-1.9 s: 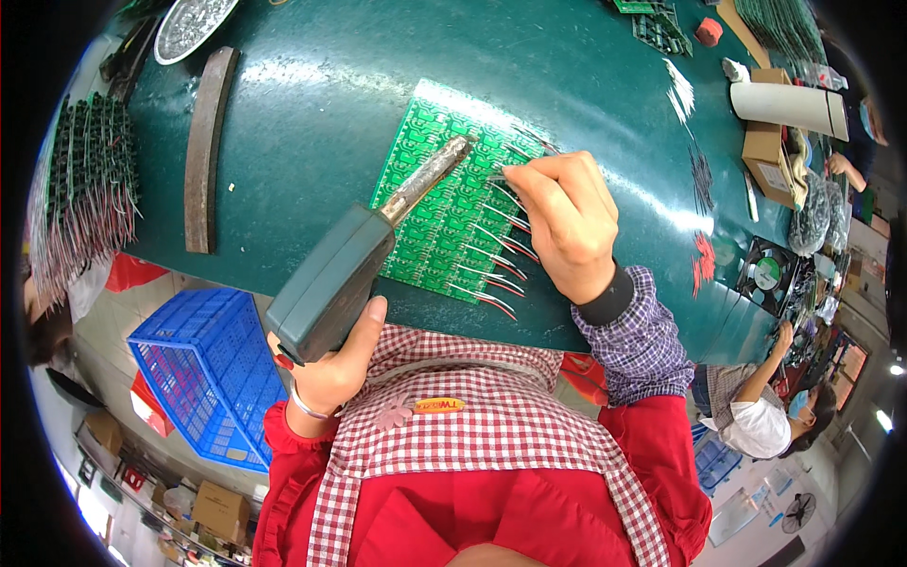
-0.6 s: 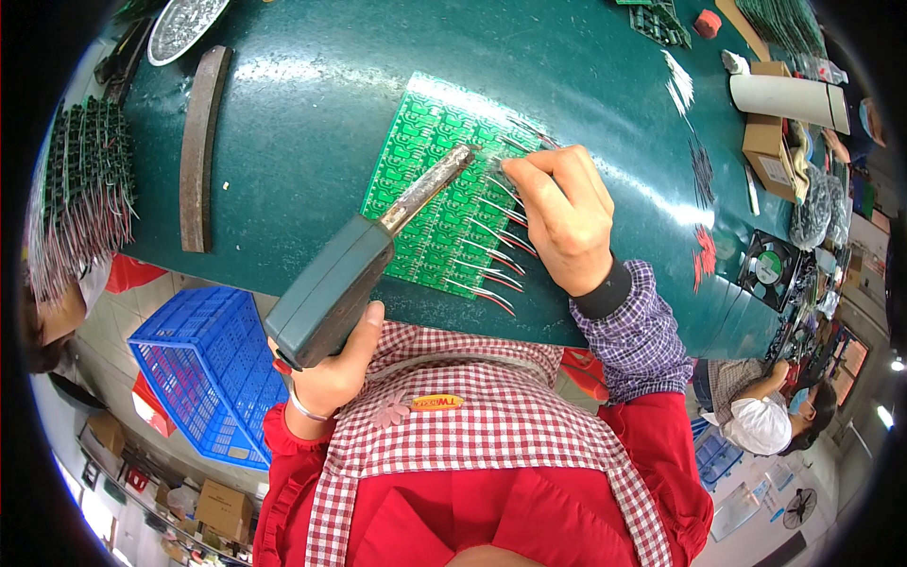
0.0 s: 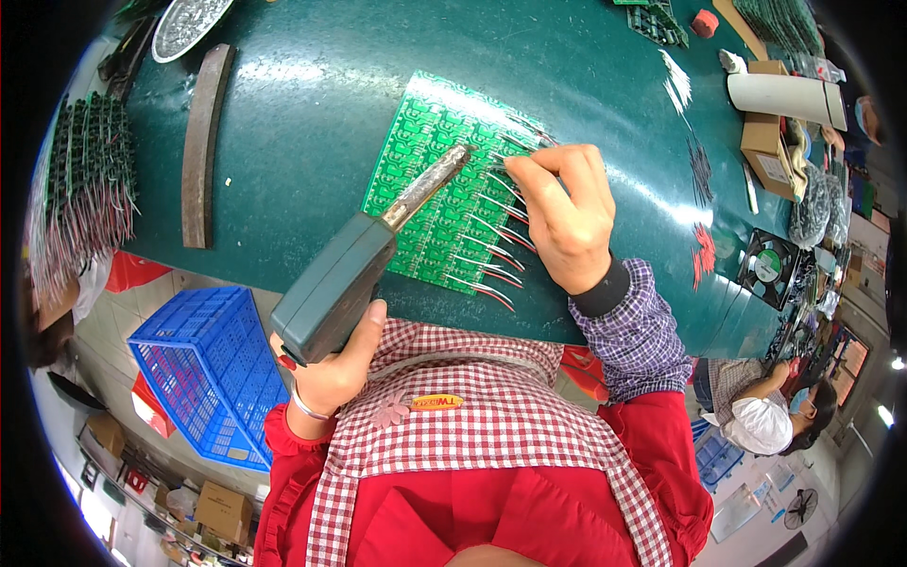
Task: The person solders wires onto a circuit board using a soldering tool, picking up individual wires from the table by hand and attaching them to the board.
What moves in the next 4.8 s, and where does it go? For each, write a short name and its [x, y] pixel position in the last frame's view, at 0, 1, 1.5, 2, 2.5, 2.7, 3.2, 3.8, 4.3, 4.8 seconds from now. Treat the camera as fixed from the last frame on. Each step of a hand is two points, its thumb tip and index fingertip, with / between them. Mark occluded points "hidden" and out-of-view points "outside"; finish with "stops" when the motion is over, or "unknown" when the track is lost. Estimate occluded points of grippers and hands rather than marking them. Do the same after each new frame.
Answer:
dark green soldering gun: [350, 266] [354, 285] [349, 286] [348, 285] [341, 295] [342, 297] [344, 298] [339, 291] [323, 292] [320, 295]
short black wires: [500, 159] [490, 178] [489, 177] [490, 176] [484, 196] [478, 203] [478, 193] [478, 192] [478, 192] [487, 199]
left hand: [370, 307]/[354, 275] [377, 326]/[364, 296] [370, 324]/[357, 296] [372, 322]/[355, 293] [368, 332]/[356, 312] [368, 335]/[357, 315] [369, 337]/[358, 318] [358, 330]/[347, 306] [342, 329]/[326, 300] [340, 335]/[321, 299]
right hand: [526, 186]/[514, 162] [509, 201]/[505, 182] [509, 201]/[504, 182] [511, 199]/[505, 181] [506, 215]/[498, 199] [503, 216]/[494, 201] [501, 210]/[492, 197] [501, 209]/[492, 198] [497, 208]/[491, 197] [506, 217]/[498, 204]

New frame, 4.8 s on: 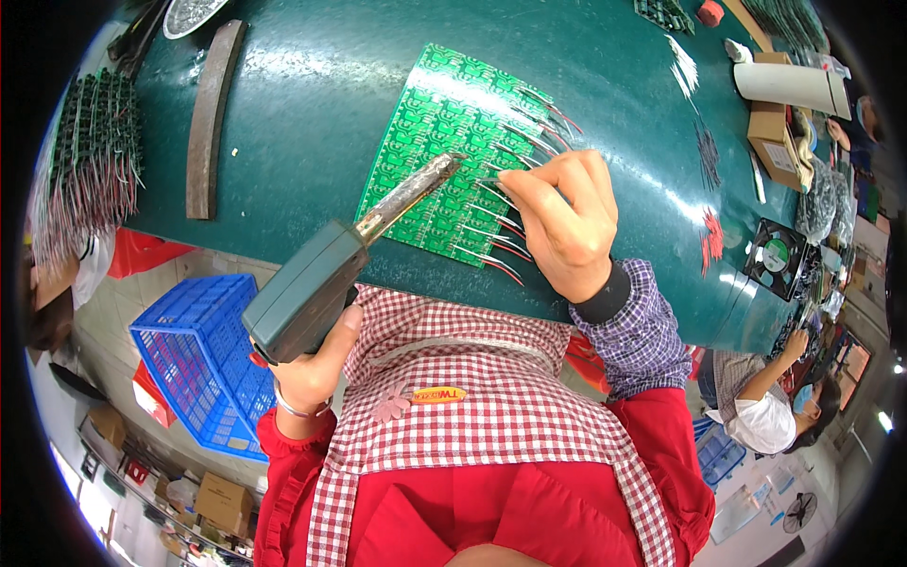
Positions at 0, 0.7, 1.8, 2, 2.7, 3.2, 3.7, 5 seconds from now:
dark green soldering gun: [323, 272] [332, 286] [329, 289] [330, 289] [327, 300] [338, 302] [328, 305] [337, 316]
short black wires: [495, 174] [481, 187] [481, 184] [481, 184] [476, 201] [474, 201] hidden [469, 212]
left hand: [342, 314]/[324, 276] [354, 326]/[339, 295] [351, 325]/[337, 294] [352, 324]/[338, 292] [349, 336]/[332, 305] [362, 339]/[349, 320] [350, 339]/[338, 312] [360, 348]/[347, 330]
right hand: [513, 194]/[506, 179] [502, 207]/[495, 196] [501, 207]/[495, 194] [502, 205]/[497, 194] [497, 221]/[492, 210] [495, 220]/[490, 211] unknown

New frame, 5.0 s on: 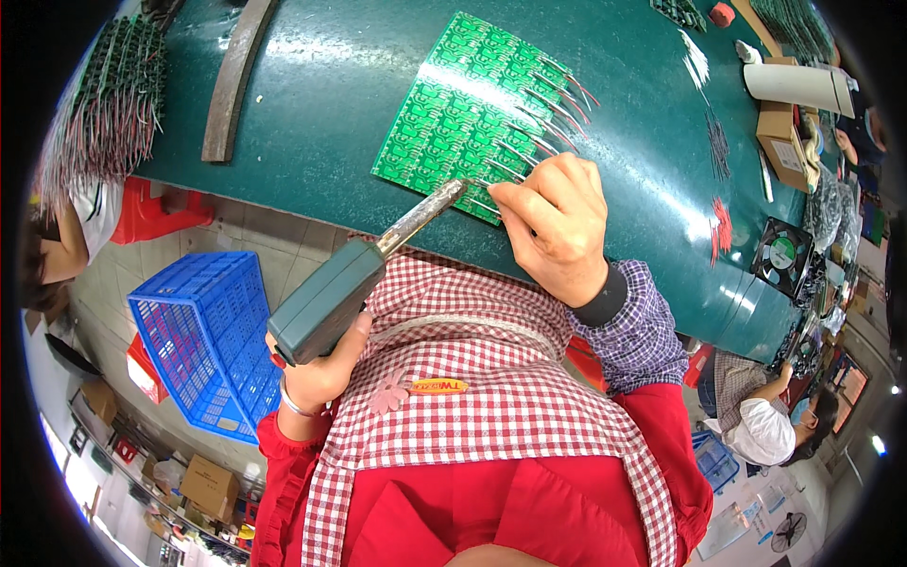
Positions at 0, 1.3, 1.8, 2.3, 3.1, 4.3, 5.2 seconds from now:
dark green soldering gun: [342, 285] [334, 290] [337, 294] [339, 297] [312, 267] [312, 206] [333, 216]
bunch of short red wires: [721, 228] [721, 228] [721, 228] [721, 228] [721, 228] [715, 212] [684, 210]
left hand: [363, 320]/[350, 300] [357, 322]/[347, 302] [358, 328]/[348, 309] [360, 330]/[350, 307] [342, 293]/[329, 260] [347, 243]/[338, 209] [368, 254]/[353, 221]
right hand: [503, 204]/[499, 192] [499, 208]/[498, 201] [494, 208]/[493, 204] [494, 206]/[493, 204] [493, 217]/[503, 209] [702, 225]/[711, 230] [680, 210]/[684, 214]

